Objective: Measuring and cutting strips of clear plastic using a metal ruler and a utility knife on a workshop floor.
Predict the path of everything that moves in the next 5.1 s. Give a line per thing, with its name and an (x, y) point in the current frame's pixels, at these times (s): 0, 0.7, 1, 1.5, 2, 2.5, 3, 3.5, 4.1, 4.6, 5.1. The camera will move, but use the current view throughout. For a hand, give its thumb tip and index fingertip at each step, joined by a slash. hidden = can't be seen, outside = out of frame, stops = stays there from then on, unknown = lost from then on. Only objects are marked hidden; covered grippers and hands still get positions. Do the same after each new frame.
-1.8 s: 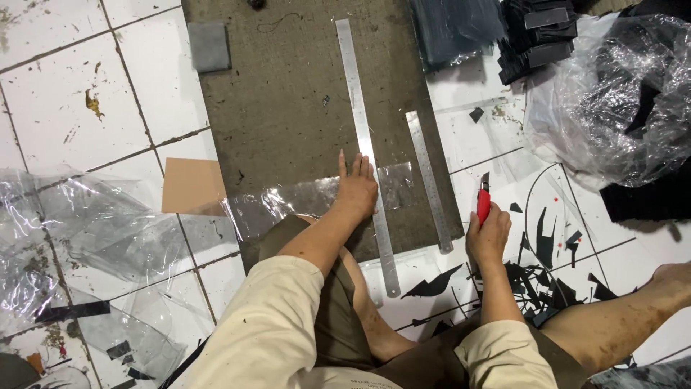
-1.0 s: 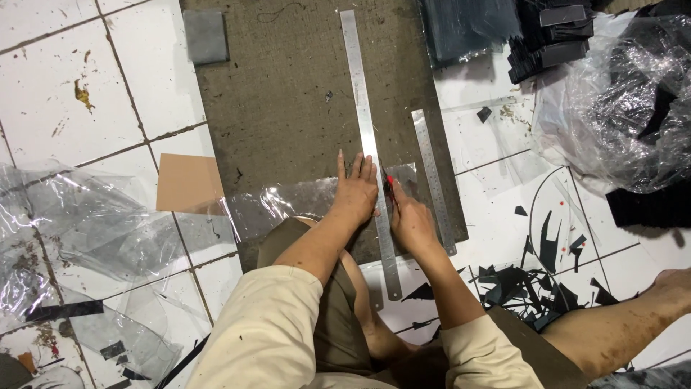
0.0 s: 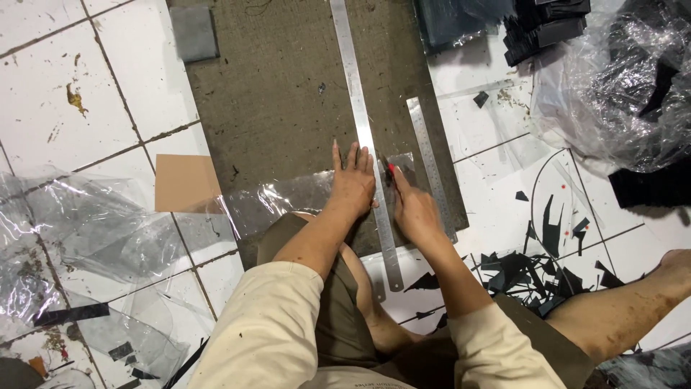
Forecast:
long metal ruler: (366, 142) (365, 141) (367, 145) (365, 141) (365, 146) (366, 141) (364, 142) (364, 139) (363, 135) (371, 143) (384, 145)
red utility knife: (395, 182) (402, 233) (397, 181) (399, 223) (394, 175) (401, 231) (390, 176) (409, 213) (402, 227) (434, 164) (487, 163)
small clear plastic piece: hidden hidden hidden hidden hidden hidden hidden hidden (401, 171) (402, 167) (310, 107)
left hand: (376, 207)/(368, 157) (376, 205)/(368, 155) (375, 207)/(368, 157) (376, 205)/(367, 155) (375, 206)/(367, 157) (376, 203)/(367, 155) (374, 203)/(367, 154) (376, 199)/(367, 151) (377, 200)/(368, 151) (381, 193)/(373, 150) (300, 123)/(291, 105)
right hand: (398, 195)/(394, 167) (411, 250)/(402, 222) (400, 195)/(396, 169) (403, 240)/(397, 209) (397, 188)/(392, 163) (409, 249)/(401, 220) (397, 190)/(388, 167) (414, 231)/(406, 205) (409, 245)/(399, 216) (414, 179)/(430, 167) (472, 171)/(482, 166)

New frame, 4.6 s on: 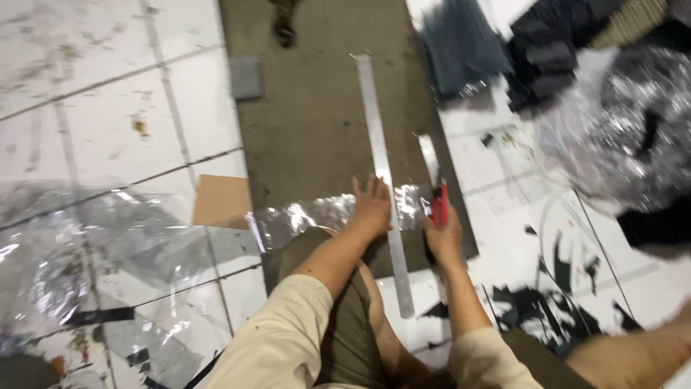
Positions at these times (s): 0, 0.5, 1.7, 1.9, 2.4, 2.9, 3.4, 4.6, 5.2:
long metal ruler: (384, 186) (396, 188) (396, 188) (396, 188) (392, 188) (383, 193) (382, 187) (379, 198) (377, 198)
short metal ruler: (437, 190) (437, 190) (437, 190) (437, 190) (437, 190) (437, 190) (437, 190) (479, 238) (478, 239)
red utility knife: (441, 205) (487, 210) (510, 237) (505, 236) (511, 269) stops
long clear plastic strip: (322, 215) (333, 220) (333, 220) (333, 220) (329, 218) (351, 226) (343, 224) (331, 242) (327, 242)
small clear plastic piece: (411, 206) (333, 148) (257, 71) (253, 78) (253, 78) hidden hidden hidden hidden
left hand: (391, 228)/(385, 189) (323, 160)/(318, 145) (277, 90)/(230, 60) (317, 135)/(298, 99) (298, 250)/(306, 213) (315, 236)/(328, 212) (396, 259)/(385, 196) (396, 270)/(383, 203) (395, 271)/(383, 203)
right hand: (421, 218)/(437, 208) (474, 211)/(484, 208) (503, 253)/(521, 247) (498, 253)/(515, 245) (402, 304)/(424, 271) (397, 310)/(409, 279) (401, 305)/(412, 273) (461, 233)/(480, 238) (460, 234)/(475, 237)

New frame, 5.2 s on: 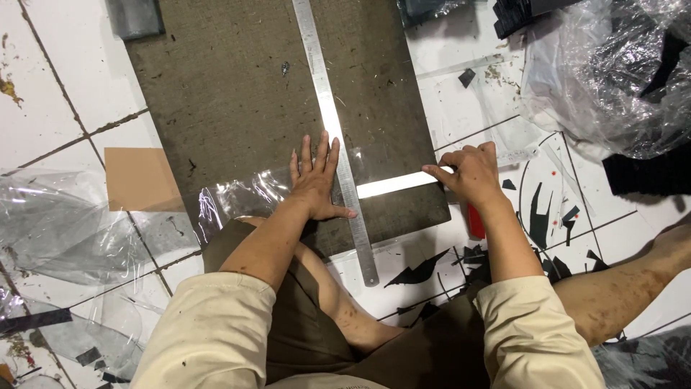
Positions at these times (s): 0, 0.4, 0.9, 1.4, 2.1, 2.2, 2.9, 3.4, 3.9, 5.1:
short metal ruler: (445, 174) (444, 174) (443, 175) (443, 175) (436, 143) (436, 142) (436, 142) (442, 156) (446, 185) (446, 178)
right hand: (425, 169)/(442, 171) (422, 170)/(439, 172) (423, 170)/(439, 172) (422, 170)/(439, 172) (415, 138)/(433, 141) (413, 139)/(432, 140) (412, 139)/(432, 140) (423, 150)/(441, 154) (427, 181)/(443, 179) (426, 172)/(442, 172)

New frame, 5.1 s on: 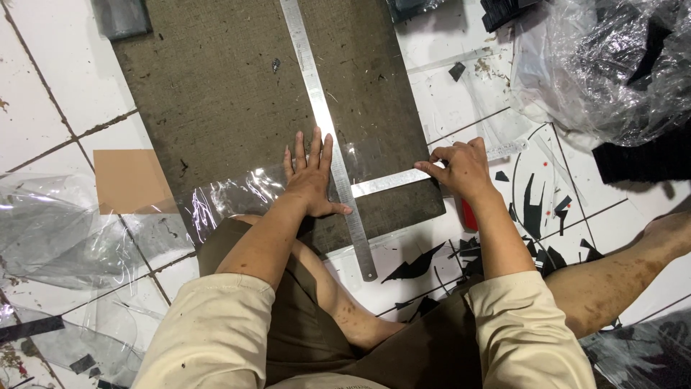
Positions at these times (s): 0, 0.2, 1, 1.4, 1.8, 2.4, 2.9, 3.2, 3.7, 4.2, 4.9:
long metal ruler: (326, 130) (327, 126) (328, 125) (325, 117) stops
short metal ruler: (437, 170) (436, 172) (399, 157) stops
red utility knife: (468, 213) (468, 213) (466, 201) (312, 175) (302, 163) (315, 182) (305, 191) (339, 224) (311, 167) (322, 185) (341, 229)
long clear plastic strip: (272, 188) (274, 186) (276, 177) stops
left hand: (350, 213)/(327, 136) (351, 211)/(328, 136) (343, 192)/(330, 142) stops
right hand: (417, 164)/(434, 164) (422, 164)/(435, 161) (465, 194)/(472, 188) (363, 179)/(362, 154) (357, 177)/(352, 149) (374, 190)/(370, 159) (360, 201)/(352, 167) (381, 228)/(369, 199) (360, 180)/(351, 151) (372, 190)/(370, 161) (378, 235)/(369, 204)

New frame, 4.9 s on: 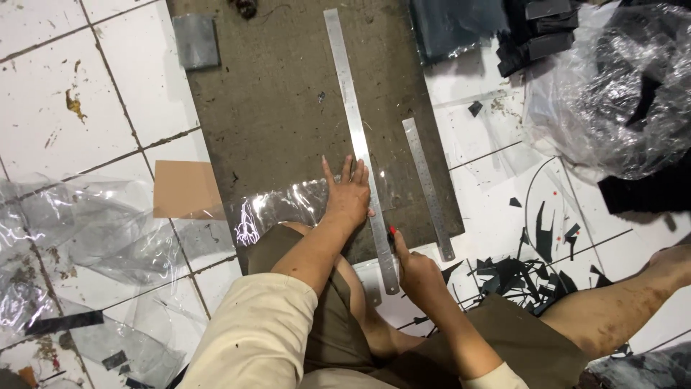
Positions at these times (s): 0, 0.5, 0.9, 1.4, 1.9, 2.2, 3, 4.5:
long metal ruler: (361, 151) (360, 145) (361, 150) (360, 147) (361, 149) (360, 153) (383, 163) (383, 163)
red utility knife: (397, 242) (385, 184) (402, 243) (387, 186) (418, 197) (422, 177) (419, 183) (516, 220)
long clear plastic strip: (310, 202) (308, 199) (310, 201) (307, 199) (308, 198) (303, 199) (300, 209) (327, 202)
small clear plastic piece: hidden hidden hidden hidden (390, 185) (395, 182) (252, 86) (213, 45)
left hand: (373, 214)/(363, 171) (371, 214)/(363, 168) (373, 215)/(364, 170) (370, 214)/(364, 167) (371, 211)/(363, 168) (370, 212)/(362, 166) (223, 93)/(229, 83) (289, 214)/(306, 198)
right hand: (404, 259)/(396, 230) (388, 201)/(381, 179) (405, 260)/(399, 235) (387, 203)/(382, 180) (403, 210)/(413, 186) (406, 190)/(418, 184) (412, 179)/(424, 170) (494, 223)/(514, 214)

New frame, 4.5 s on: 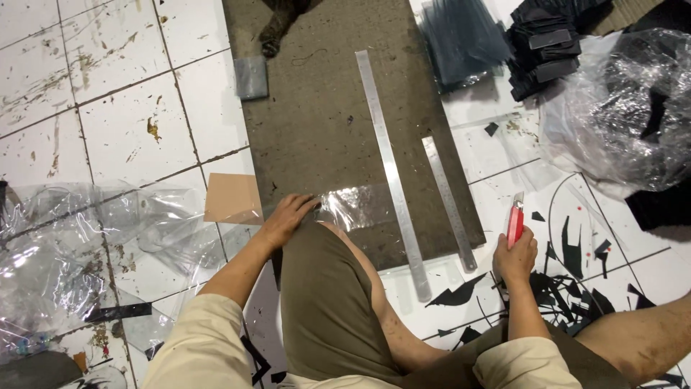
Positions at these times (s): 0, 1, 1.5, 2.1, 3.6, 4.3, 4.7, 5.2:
long metal ruler: (392, 175) (376, 165) (372, 170) stops
short metal ruler: (448, 203) (448, 203) (441, 193) (466, 209) (459, 205) (454, 181) stops
red utility knife: (515, 225) (494, 223) stops
long clear plastic strip: (337, 209) (323, 206) (329, 205) (328, 211) stops
left hand: (302, 214)/(317, 201) (369, 211)/(377, 183) (378, 236)/(377, 179) stops
right hand: (501, 236)/(522, 228) (384, 271)/(396, 249) (445, 216)/(463, 203) (457, 202)/(476, 211) (452, 200)/(467, 203) (448, 176)/(465, 182) stops

